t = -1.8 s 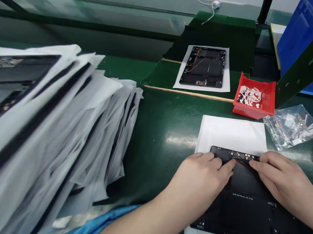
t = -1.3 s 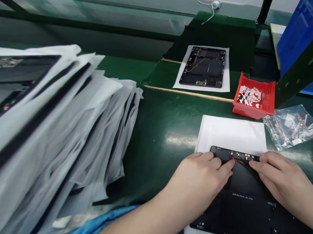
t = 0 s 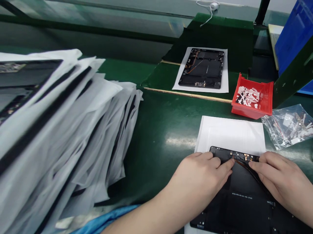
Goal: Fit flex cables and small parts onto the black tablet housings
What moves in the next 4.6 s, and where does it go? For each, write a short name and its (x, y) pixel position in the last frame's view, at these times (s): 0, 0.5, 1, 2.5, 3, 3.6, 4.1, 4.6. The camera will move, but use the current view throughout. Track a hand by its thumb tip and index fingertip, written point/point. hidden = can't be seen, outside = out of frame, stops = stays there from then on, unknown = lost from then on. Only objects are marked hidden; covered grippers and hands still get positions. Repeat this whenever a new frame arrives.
left hand: (229, 170)/(232, 162) (229, 171)/(232, 162) (229, 171)/(232, 161) (229, 169)/(233, 160) (230, 170)/(234, 160) (229, 169)/(233, 160) (230, 169)/(234, 160) (225, 155)/(228, 154)
right hand: (261, 167)/(250, 168) (260, 168)/(249, 165) (258, 167)/(248, 163) (262, 170)/(249, 163) (261, 168)/(248, 162) (260, 168)/(248, 163) (265, 174)/(249, 164) (262, 171)/(249, 163)

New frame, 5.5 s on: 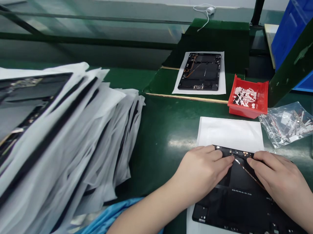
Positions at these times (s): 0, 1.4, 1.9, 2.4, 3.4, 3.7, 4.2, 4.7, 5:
black tweezers: hidden hidden hidden (260, 171) (255, 189) (255, 185) (254, 180) (261, 197) (258, 193)
thin orange and black flex cable: (244, 168) (244, 168) (244, 168) (244, 167) (246, 170) (246, 168) (250, 172) (256, 175) (253, 174)
left hand: (231, 163)/(233, 160) (231, 169)/(235, 163) (232, 169)/(236, 163) (228, 159)/(230, 156) (235, 162)/(239, 154) (240, 167)/(242, 158) (246, 164)/(245, 164) (248, 169)/(245, 167) (246, 173)/(246, 163)
right hand: (256, 165)/(247, 162) (256, 163)/(246, 161) (256, 163)/(246, 161) (259, 170)/(254, 164) (261, 179)/(256, 175) (260, 178)/(254, 175) (264, 173)/(257, 171) (278, 187)/(273, 193) (274, 183)/(271, 191)

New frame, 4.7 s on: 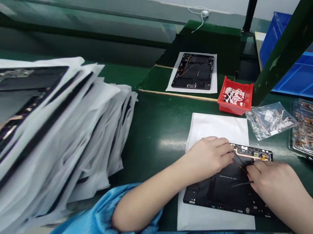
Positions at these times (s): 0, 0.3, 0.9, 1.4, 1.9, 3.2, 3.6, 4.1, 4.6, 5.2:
black tweezers: (245, 184) (241, 180) (248, 158) (242, 152) (236, 145) (234, 130) (233, 128) (250, 132) (259, 113) (260, 131)
thin orange and black flex cable: (240, 164) (238, 164) (236, 155) (231, 147) (226, 140) (223, 140) (223, 139) (230, 139) (227, 144) (227, 144)
left hand: (233, 159)/(231, 158) (232, 163)/(232, 154) (232, 157)/(234, 160) (229, 150)/(231, 153) (226, 145)/(228, 147) (214, 144)/(219, 143) (215, 148)/(219, 146) (219, 147)/(221, 149) (219, 149)/(220, 150) (220, 150)/(220, 151)
right hand: (259, 175)/(255, 179) (256, 171)/(252, 178) (244, 162)/(240, 160) (237, 155)/(231, 149) (228, 148)/(224, 148) (225, 133)/(227, 141) (227, 132)/(230, 140) (238, 135)/(234, 128) (262, 124)/(253, 117) (250, 130)/(241, 128)

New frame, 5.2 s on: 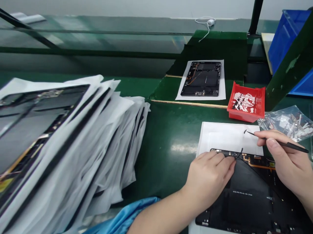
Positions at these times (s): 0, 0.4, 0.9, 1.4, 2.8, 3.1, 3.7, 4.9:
black tweezers: (280, 142) (273, 139) (271, 143) (256, 152) stops
left hand: (232, 160)/(232, 161) (231, 161)/(232, 161) (231, 165)/(232, 163) stops
right hand: (268, 140)/(256, 137) (256, 139)/(253, 140) (254, 143)/(253, 145) (240, 153)/(238, 158) (242, 155)/(239, 159) (242, 155)/(239, 159) (242, 153)/(240, 159) (243, 152)/(239, 159)

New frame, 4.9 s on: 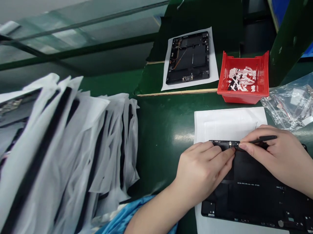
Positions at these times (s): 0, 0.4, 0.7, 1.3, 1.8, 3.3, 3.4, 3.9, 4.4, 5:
left hand: (231, 156)/(233, 152) (237, 164)/(236, 155) (233, 160)/(234, 153) (244, 160)/(245, 154) (243, 162)/(246, 154) (242, 163)/(244, 155) (242, 162)/(245, 155) (242, 162)/(243, 155) stops

